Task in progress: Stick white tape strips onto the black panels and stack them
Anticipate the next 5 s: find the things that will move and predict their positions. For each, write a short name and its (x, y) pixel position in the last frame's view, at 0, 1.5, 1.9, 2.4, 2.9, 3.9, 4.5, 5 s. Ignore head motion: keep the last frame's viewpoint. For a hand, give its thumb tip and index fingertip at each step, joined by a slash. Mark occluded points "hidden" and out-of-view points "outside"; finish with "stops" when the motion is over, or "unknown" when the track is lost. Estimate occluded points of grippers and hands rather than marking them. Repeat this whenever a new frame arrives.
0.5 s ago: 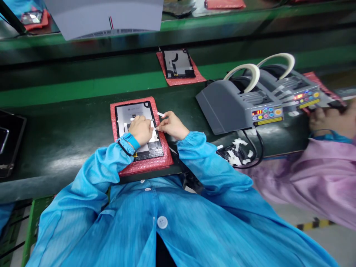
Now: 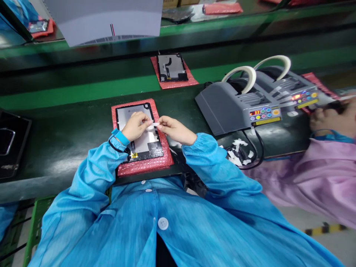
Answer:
black panel on red bubble wrap: (172, 67) (172, 67) (172, 67) (139, 70) (125, 61) (135, 133) (139, 132) (139, 132)
white tape strip: hidden hidden hidden hidden hidden hidden (192, 125) (131, 118)
left hand: (151, 121)/(148, 124) (150, 125)/(148, 127) (150, 125)/(147, 125) (103, 113)/(104, 113) (101, 96)/(105, 98) (112, 126)/(111, 121) (131, 127)/(136, 125) (131, 130)/(137, 124)
right hand: (154, 127)/(158, 128) (157, 123)/(157, 126) (159, 136)/(151, 128) (151, 78)/(156, 79) (136, 66)/(138, 64) (226, 133)/(223, 140) (200, 125)/(200, 130) (137, 117)/(137, 119)

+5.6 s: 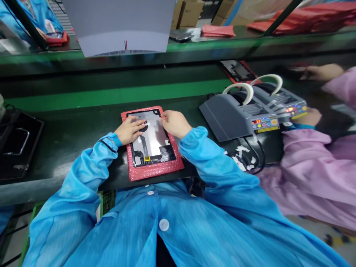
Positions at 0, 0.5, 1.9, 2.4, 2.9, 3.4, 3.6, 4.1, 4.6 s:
white tape strip: hidden (257, 137) (295, 135) (194, 117) (179, 118) (173, 120) (172, 121) (169, 130) (165, 129)
white tape strip: hidden hidden (276, 138) (172, 132) (166, 133) (164, 134) (163, 134) (131, 132) (89, 130)
left hand: (142, 133)/(146, 126) (150, 136)/(151, 123) (168, 129)/(164, 125) (176, 132)/(170, 136) (166, 131)/(162, 135) (163, 132)/(159, 136) (163, 133)/(159, 137) (165, 126)/(161, 129) (161, 127)/(159, 132)
right hand: (160, 121)/(160, 121) (265, 144)/(259, 149) (260, 136)/(281, 138) (185, 133)/(193, 122) (171, 131)/(180, 122) (168, 133)/(173, 123) (167, 134)/(172, 124) (171, 133)/(170, 131) (167, 127)/(169, 130)

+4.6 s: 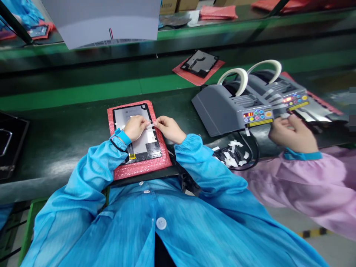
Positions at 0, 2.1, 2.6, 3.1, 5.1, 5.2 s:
black panel on red bubble wrap: (136, 133) (62, 132) (55, 132) stops
black panel on red bubble wrap: (199, 64) (199, 64) (163, 58) (150, 57) (137, 133) (137, 133)
white tape strip: (151, 125) (72, 126) stops
left hand: (148, 123)/(146, 128) (51, 133)/(44, 125) (142, 139)/(144, 135) (130, 127)/(130, 122) (117, 140)/(115, 133) (116, 137)/(115, 132)
right hand: (153, 123)/(155, 126) (109, 118)/(108, 116) (170, 67)/(173, 72) (154, 60)/(154, 60) (249, 126)/(248, 134) (251, 129)/(251, 137)

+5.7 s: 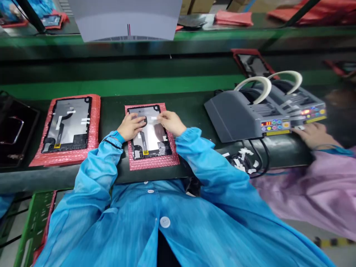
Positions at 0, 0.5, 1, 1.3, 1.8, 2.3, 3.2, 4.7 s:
white tape strip: (155, 118) (144, 120) stops
white tape strip: hidden hidden hidden hidden (272, 138) (295, 140) (189, 116) (169, 115)
white tape strip: hidden hidden hidden hidden hidden (267, 138) (172, 131) (162, 131)
left hand: (142, 129)/(146, 126) (142, 129)/(146, 124) (141, 128)/(144, 122) (141, 127)/(143, 122) (148, 123)/(149, 116) (163, 128)/(162, 124) (176, 130)/(170, 134) (160, 130)/(157, 130)
right hand: (157, 118)/(156, 122) (148, 119)/(147, 121) (151, 122)/(147, 113) (177, 128)/(171, 124) (272, 135)/(267, 142) (292, 140)/(283, 145) (181, 131)/(190, 123) (167, 131)/(171, 119)

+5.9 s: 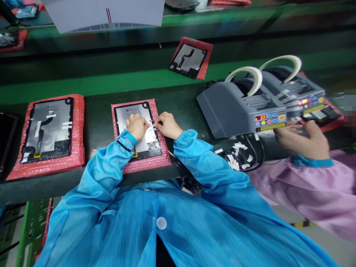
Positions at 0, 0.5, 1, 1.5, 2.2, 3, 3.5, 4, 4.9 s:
black panel on red bubble wrap: (189, 59) (189, 59) (174, 57) (166, 50) (133, 146) (132, 135) (135, 134) (138, 133) (138, 133)
white tape strip: hidden hidden hidden hidden hidden hidden hidden (265, 141) (149, 122)
left hand: (148, 125)/(147, 128) (148, 126)/(146, 125) (104, 107)/(103, 109) (104, 106)/(104, 107) (125, 134)/(126, 137) (116, 144)/(118, 140) (115, 148)/(116, 142) (113, 147)/(109, 136) (130, 129)/(134, 124)
right hand: (154, 124)/(154, 127) (158, 135)/(152, 126) (181, 72)/(187, 74) (165, 52)/(169, 56) (157, 142)/(162, 145) (150, 141)/(152, 138) (149, 141)/(152, 141) (207, 141)/(203, 145) (150, 122)/(155, 127)

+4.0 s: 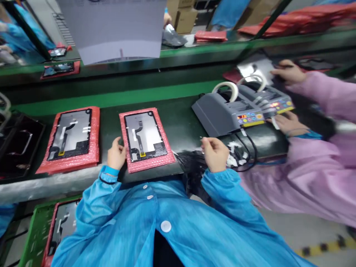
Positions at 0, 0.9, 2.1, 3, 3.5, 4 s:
white tape strip: (244, 132) (153, 124) (139, 125) stops
white tape strip: hidden hidden hidden (257, 131) (268, 126) (187, 121)
white tape strip: hidden hidden hidden hidden (245, 129) (176, 134)
left hand: (123, 147)/(119, 138) (136, 133)/(140, 128) (137, 132)/(139, 127) (147, 124)/(146, 120) (162, 130)/(162, 126) (178, 134)/(173, 136)
right hand: (201, 136)/(199, 141) (155, 124)/(158, 128) (157, 130)/(152, 127) (259, 132)/(253, 137) (248, 127)/(263, 132) (179, 135)/(189, 126)

